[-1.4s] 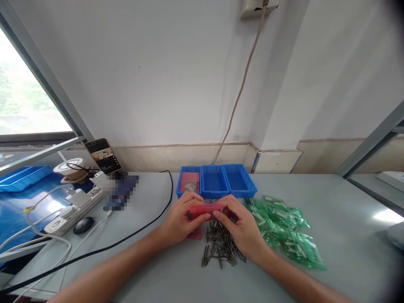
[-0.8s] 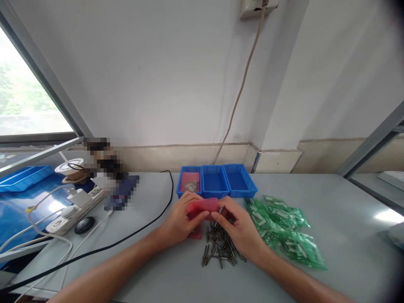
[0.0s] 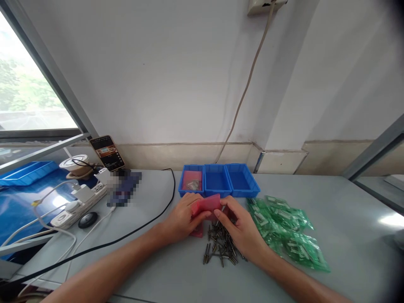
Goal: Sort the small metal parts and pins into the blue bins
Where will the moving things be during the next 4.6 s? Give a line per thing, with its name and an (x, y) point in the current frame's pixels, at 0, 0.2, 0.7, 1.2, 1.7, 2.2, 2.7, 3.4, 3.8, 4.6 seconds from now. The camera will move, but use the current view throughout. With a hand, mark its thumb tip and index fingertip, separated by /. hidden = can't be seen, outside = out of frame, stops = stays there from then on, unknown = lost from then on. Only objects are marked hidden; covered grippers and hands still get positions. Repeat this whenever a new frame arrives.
pink bag of small metal parts: (207, 205) (207, 205) (210, 206) (215, 200) (212, 207) (219, 212) (198, 179) (187, 169) (191, 179) (190, 176)
left hand: (210, 213)/(207, 211) (209, 212)/(207, 213) (204, 212)/(207, 197) (198, 206)/(211, 199) (204, 205)/(203, 207) (204, 231)/(213, 210) (189, 187)/(193, 179) (186, 184)/(184, 168) (182, 181)/(187, 177) (185, 180)/(190, 179)
right hand: (217, 209)/(214, 211) (217, 209)/(213, 210) (221, 205)/(219, 210) (223, 200)/(221, 196) (219, 206)/(219, 212) (225, 198)/(227, 213) (230, 195)/(217, 197) (227, 199)/(220, 201) stops

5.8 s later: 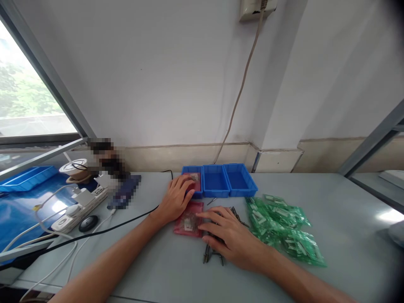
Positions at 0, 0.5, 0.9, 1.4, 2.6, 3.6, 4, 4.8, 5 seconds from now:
pink bag of small metal parts: (189, 220) (189, 220) (193, 209) (207, 199) (211, 198) (210, 208) (216, 200) (212, 195) (212, 199)
left hand: (193, 190)/(196, 184) (198, 196)/(200, 185) (196, 193)/(192, 174) (200, 204)/(205, 199) (195, 206)/(211, 197) (199, 206)/(202, 209) (208, 232)/(218, 209) (198, 216)/(212, 206) (198, 210)/(210, 203)
right hand: (206, 238)/(197, 232) (203, 247)/(195, 234) (213, 217)/(198, 212) (224, 198)/(217, 200) (223, 198)/(221, 200) (219, 206)/(213, 200) (223, 199)/(225, 212) (237, 193)/(219, 204) (229, 197)/(220, 201)

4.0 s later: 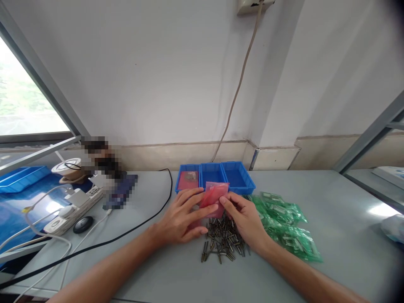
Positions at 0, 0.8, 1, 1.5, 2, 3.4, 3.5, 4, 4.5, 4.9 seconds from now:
pink bag of small metal parts: (213, 199) (210, 194) (210, 198) (207, 210) (203, 187) (189, 178) stops
pink bag of small metal parts: (194, 224) (194, 224) (194, 224) (194, 224) (194, 224) (194, 224) (194, 224) (192, 207) (205, 200) (200, 200)
left hand: (205, 231)/(215, 207) (195, 215)/(210, 205) (195, 209)/(208, 201) (193, 203)/(202, 200) (194, 192)/(194, 198) (188, 187)/(189, 178) (193, 192)/(193, 179) (191, 189)/(188, 172) (199, 203)/(202, 204) (194, 192)/(199, 201)
right hand: (221, 197)/(223, 210) (234, 191)/(217, 202) (227, 195)/(217, 199) (218, 201)/(227, 216) (225, 194)/(213, 198) (209, 226)/(198, 223) (207, 228)/(196, 224) (211, 222)/(195, 209) (215, 205)/(214, 214) (218, 213)/(206, 212)

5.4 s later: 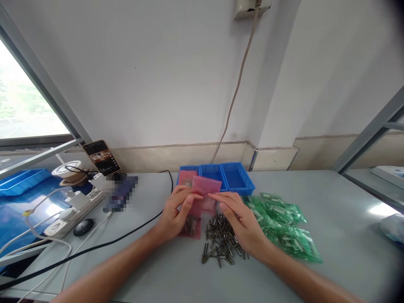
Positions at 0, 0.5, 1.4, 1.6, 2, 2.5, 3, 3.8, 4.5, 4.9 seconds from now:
pink bag of small metal parts: (205, 194) (207, 202) (208, 204) (208, 209) (206, 207) (201, 207) (206, 199) (198, 201) (209, 213) (207, 201)
left hand: (191, 197)/(203, 199) (199, 204)/(200, 202) (193, 206)/(207, 199) (195, 206)/(207, 201) (196, 206)/(203, 203) (200, 211)/(198, 214) (199, 216)/(213, 207) (199, 206)/(197, 207) (202, 220)/(206, 210) (194, 212)/(212, 204)
right hand: (223, 204)/(209, 195) (219, 202)/(218, 210) (220, 199)/(223, 212) (220, 200)/(221, 215) (221, 198)/(217, 216) (222, 198)/(211, 207) (231, 189)/(216, 196) (223, 197)/(211, 207) (223, 200)/(217, 201) (219, 198)/(217, 200)

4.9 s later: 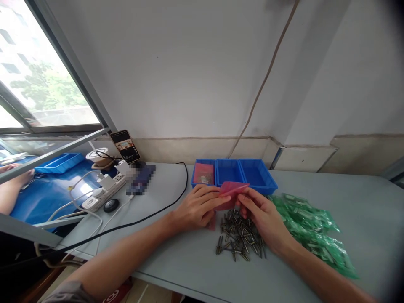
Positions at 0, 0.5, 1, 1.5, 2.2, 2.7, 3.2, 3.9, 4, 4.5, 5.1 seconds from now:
pink bag of small metal parts: (232, 194) (226, 196) (229, 197) (228, 204) (227, 199) (225, 195) (228, 199) (232, 203) (232, 203) (234, 193) (232, 205)
left hand: (211, 204)/(231, 199) (215, 201)/(226, 196) (218, 206)/(227, 198) (218, 206)/(217, 203) (212, 201)/(227, 195) (216, 199)/(215, 201) (219, 206)/(217, 200) (219, 215)/(223, 203) (219, 215)/(222, 203) (210, 203)/(225, 197) (217, 206)/(225, 199)
right hand: (238, 194)/(235, 196) (238, 193)/(236, 191) (238, 197)/(239, 180) (237, 195)/(240, 198) (239, 194)/(239, 205) (238, 205)/(223, 203) (241, 196)/(232, 200) (245, 199)/(237, 199) (246, 199)/(237, 198) (243, 195)/(239, 199) (240, 194)/(243, 181)

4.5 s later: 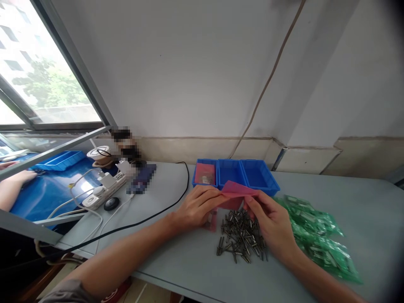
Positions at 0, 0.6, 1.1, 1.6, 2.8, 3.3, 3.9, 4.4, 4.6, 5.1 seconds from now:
pink bag of small metal parts: (235, 194) (234, 206) (232, 200) (227, 199) (233, 204) (230, 192) (229, 198) (232, 199) (234, 201) (216, 178)
left hand: (211, 203)/(227, 197) (219, 206)/(227, 200) (217, 205)/(222, 201) (217, 201)/(219, 198) (218, 217)/(226, 207) (213, 204)/(229, 196) (215, 200)/(225, 194) (221, 206)/(219, 204) (221, 213)/(223, 206) (208, 191)/(215, 178)
right hand: (245, 196)/(240, 199) (242, 195)/(245, 182) (243, 198)/(236, 199) (235, 201)/(235, 208) (241, 194)/(240, 205) (251, 190)/(235, 198) (242, 201)/(232, 193) (241, 195)/(239, 201) (242, 193)/(241, 194) (248, 189)/(239, 189)

